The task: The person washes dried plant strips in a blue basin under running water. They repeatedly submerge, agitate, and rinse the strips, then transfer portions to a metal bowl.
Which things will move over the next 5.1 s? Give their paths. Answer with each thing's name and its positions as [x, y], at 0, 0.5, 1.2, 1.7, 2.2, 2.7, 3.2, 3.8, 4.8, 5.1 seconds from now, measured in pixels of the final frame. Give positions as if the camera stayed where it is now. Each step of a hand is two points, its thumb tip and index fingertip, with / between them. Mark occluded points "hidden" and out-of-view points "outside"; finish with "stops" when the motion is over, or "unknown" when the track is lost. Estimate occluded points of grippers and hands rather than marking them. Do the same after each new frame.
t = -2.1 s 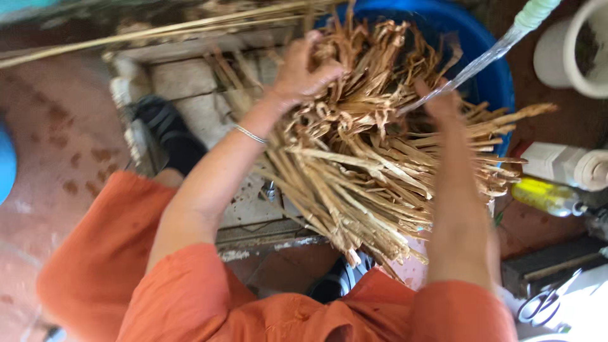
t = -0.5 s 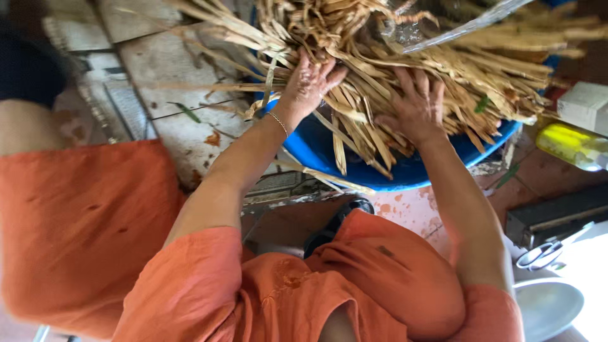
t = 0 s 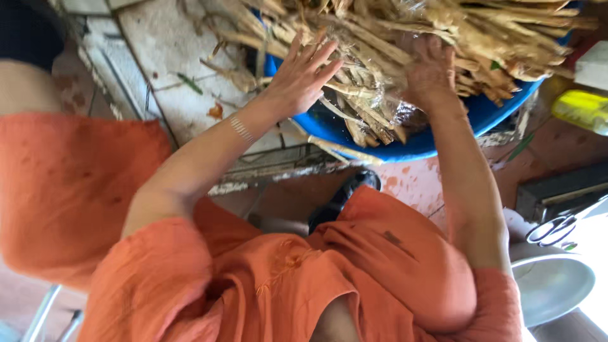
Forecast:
large bundle of dried plant strips: [389, 48] [393, 38] [395, 22] [396, 27] [395, 22] [396, 0] [401, 28] outside [389, 22] [386, 4]
single dried plant strip: [344, 151] [344, 151] [357, 128] hidden hidden hidden hidden hidden hidden hidden
single dried plant strip: hidden hidden [238, 71] [238, 71] [238, 71] [243, 96] [298, 92] hidden hidden hidden
left hand: [319, 85]/[338, 60] [308, 128]/[321, 122] [312, 118]/[317, 114] [388, 91]/[421, 72] [254, 89]/[241, 81] [206, 68]/[213, 76] [265, 81]/[281, 70] outside [312, 69]/[309, 44] [305, 39]/[296, 18]
right hand: [395, 94]/[405, 67] [339, 121]/[337, 80] [386, 97]/[380, 77] [496, 113]/[524, 85] [353, 111]/[341, 71] [369, 92]/[365, 41] [352, 133]/[344, 103] [381, 119]/[385, 66] [404, 87]/[405, 63] [414, 81]/[409, 59]

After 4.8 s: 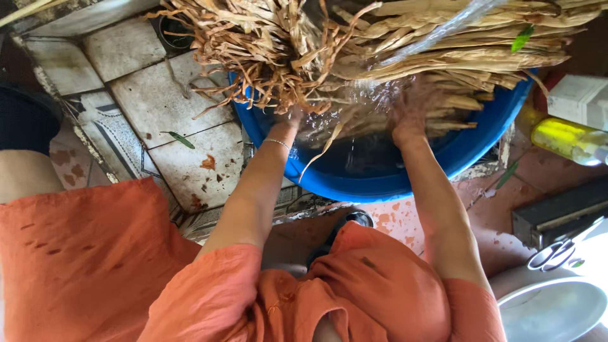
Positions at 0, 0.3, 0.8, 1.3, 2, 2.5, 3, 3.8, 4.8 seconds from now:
large bundle of dried plant strips: [366, 57] [359, 46] [367, 71] [352, 52] [367, 75] stops
left hand: [299, 105]/[293, 83] [288, 82]/[278, 63] [321, 141]/[286, 81] [292, 87]/[290, 66] [260, 115]/[255, 63] [245, 88]/[232, 61] unknown
right hand: [389, 113]/[387, 91] [396, 109]/[388, 90] [360, 175]/[370, 121] [353, 155]/[347, 112] [403, 105]/[409, 90] [472, 133]/[477, 118] [473, 149]/[484, 121] [408, 175]/[411, 154] [458, 140]/[513, 83]

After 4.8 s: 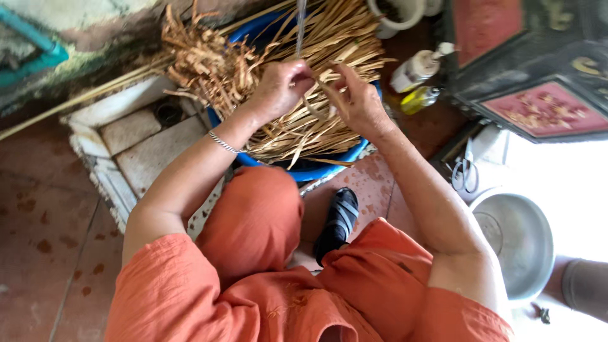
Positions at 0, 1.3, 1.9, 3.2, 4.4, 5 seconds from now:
small bunch of dried plant strips: [318, 90] [363, 117] [329, 128] hidden [318, 77] [285, 76]
left hand: [314, 81]/[312, 78] [328, 126]/[325, 130] [272, 140]/[265, 144] [285, 178]/[286, 172] [317, 82]/[319, 94] [291, 41]/[301, 56]
right hand: [330, 94]/[334, 63] [434, 92]/[436, 100] [391, 111]/[388, 113] [320, 203]/[315, 185] [317, 78]/[316, 80] [291, 38]/[284, 44]

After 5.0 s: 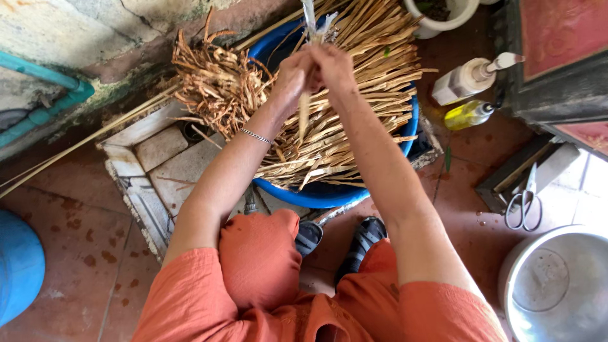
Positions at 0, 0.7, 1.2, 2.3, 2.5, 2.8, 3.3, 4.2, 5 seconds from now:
small bunch of dried plant strips: [307, 90] [369, 109] [403, 112] [328, 70] [326, 75] [336, 89] [405, 96] [381, 126] [333, 62]
left hand: [313, 50]/[325, 66] [323, 145]/[320, 148] [332, 173]/[330, 175] [320, 83]/[329, 82] [309, 78]/[313, 83] [318, 83]/[321, 101] [290, 143]/[288, 151] [314, 98]/[317, 88] [318, 85]/[322, 102]
right hand: [313, 47]/[305, 53] [479, 34]/[463, 39] unknown

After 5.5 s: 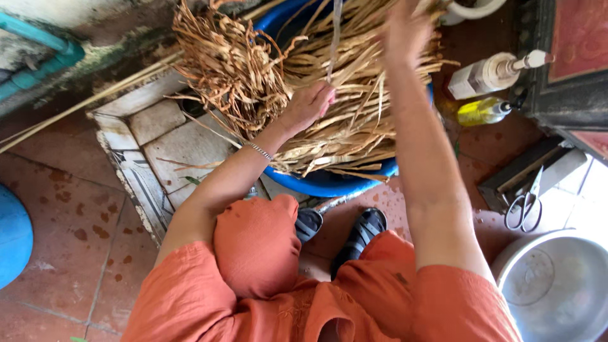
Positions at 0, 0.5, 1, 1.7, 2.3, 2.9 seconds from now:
small bunch of dried plant strips: [385, 48] [494, 79] [507, 88] [477, 110] [445, 124] [366, 63]
left hand: [330, 92]/[328, 106] [307, 140]/[301, 142] [330, 104]/[340, 99] [308, 106]/[331, 94] [340, 89]/[334, 103] [323, 97]/[327, 102]
right hand: outside/[397, 13] [573, 3]/[550, 20] [543, 38]/[529, 56] [494, 76]/[476, 82] [443, 103]/[436, 104] [354, 40]/[360, 35]

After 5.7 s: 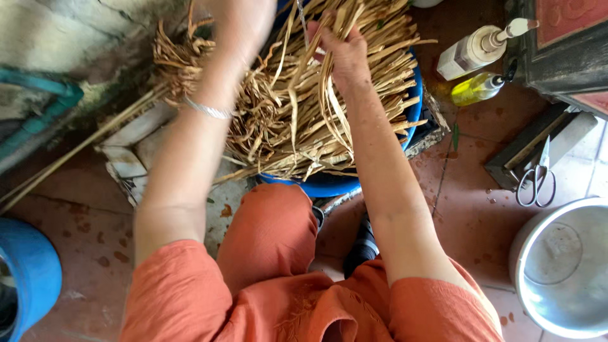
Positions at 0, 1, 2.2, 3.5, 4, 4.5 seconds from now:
small bunch of dried plant strips: [331, 62] [375, 82] [436, 152] [418, 107] [433, 106] [474, 134]
right hand: [320, 29]/[323, 19] [401, 36]/[398, 34] [501, 113]/[478, 123] [459, 66]/[467, 65] [499, 68]/[501, 66] outside

